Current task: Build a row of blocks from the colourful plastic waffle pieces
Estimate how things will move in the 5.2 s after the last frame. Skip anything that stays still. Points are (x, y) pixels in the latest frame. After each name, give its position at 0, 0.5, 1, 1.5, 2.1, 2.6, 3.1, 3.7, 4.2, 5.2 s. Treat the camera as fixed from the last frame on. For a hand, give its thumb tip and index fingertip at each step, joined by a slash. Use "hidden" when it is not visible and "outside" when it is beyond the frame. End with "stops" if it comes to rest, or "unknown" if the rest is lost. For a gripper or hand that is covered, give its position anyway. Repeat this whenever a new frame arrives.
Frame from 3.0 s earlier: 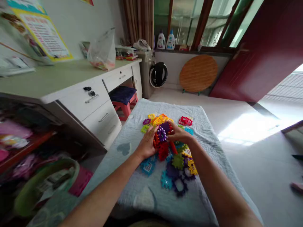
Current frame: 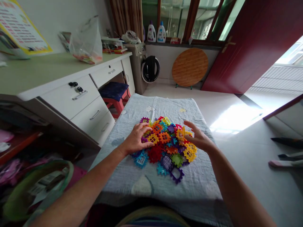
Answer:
pile of colourful plastic waffle pieces: (164, 145) (162, 142) (161, 141) (161, 136) (157, 137) (155, 139) (156, 142) (158, 143) (156, 145) (154, 146)
left hand: (154, 145)/(154, 131) (159, 167)/(158, 139) (163, 176)/(165, 146) (160, 161)/(164, 152) (148, 124)/(145, 117) (150, 122)/(150, 120) (158, 118)/(159, 117) (158, 136)/(162, 131) (140, 124)/(140, 124) (145, 128)/(146, 126)
right hand: (184, 136)/(183, 122) (176, 165)/(176, 136) (177, 180)/(177, 144) (183, 154)/(175, 145) (177, 123)/(175, 121) (167, 117)/(165, 117) (157, 118)/(154, 116) (186, 128)/(183, 127) (195, 128)/(193, 126) (177, 133)/(177, 128)

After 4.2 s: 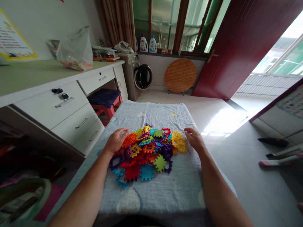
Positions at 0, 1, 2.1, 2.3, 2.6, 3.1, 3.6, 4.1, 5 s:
left hand: (129, 131)/(130, 130) (135, 135)/(136, 133) (132, 133)/(133, 133) (132, 133)/(133, 133) (129, 132)/(129, 131) (131, 133)/(132, 133) (131, 134)/(131, 133) (127, 132)/(127, 131) (129, 133)/(130, 132)
right hand: (186, 132)/(184, 130) (168, 138)/(168, 133) (167, 145)/(165, 141) (169, 140)/(169, 139) (173, 136)/(174, 139) (166, 140)/(164, 138) (172, 133)/(170, 133) (180, 130)/(178, 129) (166, 135)/(163, 135)

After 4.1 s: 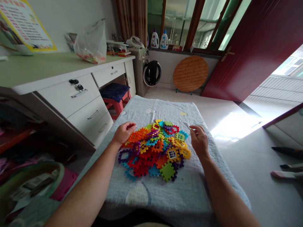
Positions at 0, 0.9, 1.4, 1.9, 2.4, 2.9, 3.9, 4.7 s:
green waffle piece stack: (168, 124) (168, 124) (169, 123) (181, 136) (185, 131) (191, 117) stops
right hand: (192, 130)/(189, 128) (177, 134)/(173, 133) (168, 127)/(166, 119) (178, 140)/(177, 133) (182, 135)/(181, 127) (190, 121)/(189, 112) stops

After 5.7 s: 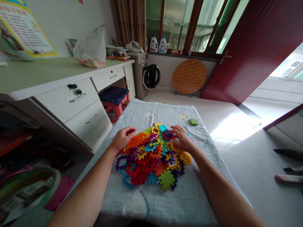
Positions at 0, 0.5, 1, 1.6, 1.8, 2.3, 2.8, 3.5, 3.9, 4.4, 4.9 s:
purple waffle piece stack: (168, 134) (172, 133) (175, 137) (175, 137) (176, 137) (169, 151) (175, 137) (179, 137) (179, 137) (179, 138) (184, 122)
right hand: (173, 140)/(169, 135) (173, 138)/(169, 128) (176, 141)/(171, 131) (178, 141)/(171, 135) (177, 141)/(171, 135) (171, 149)/(170, 150) (180, 140)/(178, 141) (180, 139)/(177, 131) (178, 143)/(176, 135) (178, 143)/(178, 136) (184, 126)/(184, 120)

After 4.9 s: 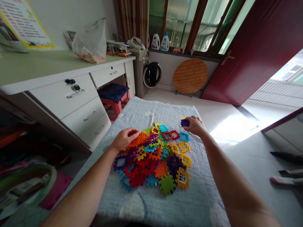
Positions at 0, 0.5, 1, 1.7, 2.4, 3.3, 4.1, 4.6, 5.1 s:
red waffle frame stack: (174, 135) (174, 135) (174, 135) (174, 135) (174, 135) (174, 135) (179, 136) (179, 140) (177, 140)
light blue solid waffle piece: (163, 128) (163, 128) (163, 128) (163, 128) (163, 128) (163, 128) (163, 128) (172, 137) (172, 130)
left hand: (139, 134)/(139, 133) (139, 134)/(139, 132) (139, 134)/(139, 132) (139, 134)/(139, 133) (139, 134)/(139, 133) (142, 130)/(142, 129) (164, 135)/(163, 136) (151, 137)/(152, 135) (132, 130)/(131, 130)
right hand: (184, 127)/(184, 121) (185, 122)/(186, 115) (184, 126)/(183, 120) (188, 117)/(187, 113) (186, 125)/(183, 118) (174, 140)/(169, 135) (179, 141)/(177, 132) (175, 142)/(173, 138) (177, 138)/(175, 133)

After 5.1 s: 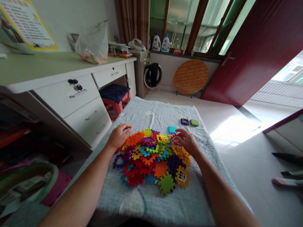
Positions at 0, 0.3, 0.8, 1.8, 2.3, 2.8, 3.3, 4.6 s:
red waffle frame stack: (177, 139) (185, 138) (184, 140) (184, 139) (184, 139) (179, 119) (175, 120) (175, 119)
right hand: (177, 137)/(175, 132) (189, 130)/(188, 129) (182, 138)/(183, 133) (184, 144)/(181, 134) (183, 144)/(182, 136) (178, 124)/(178, 117) (174, 125)/(175, 120) (176, 122)/(174, 117)

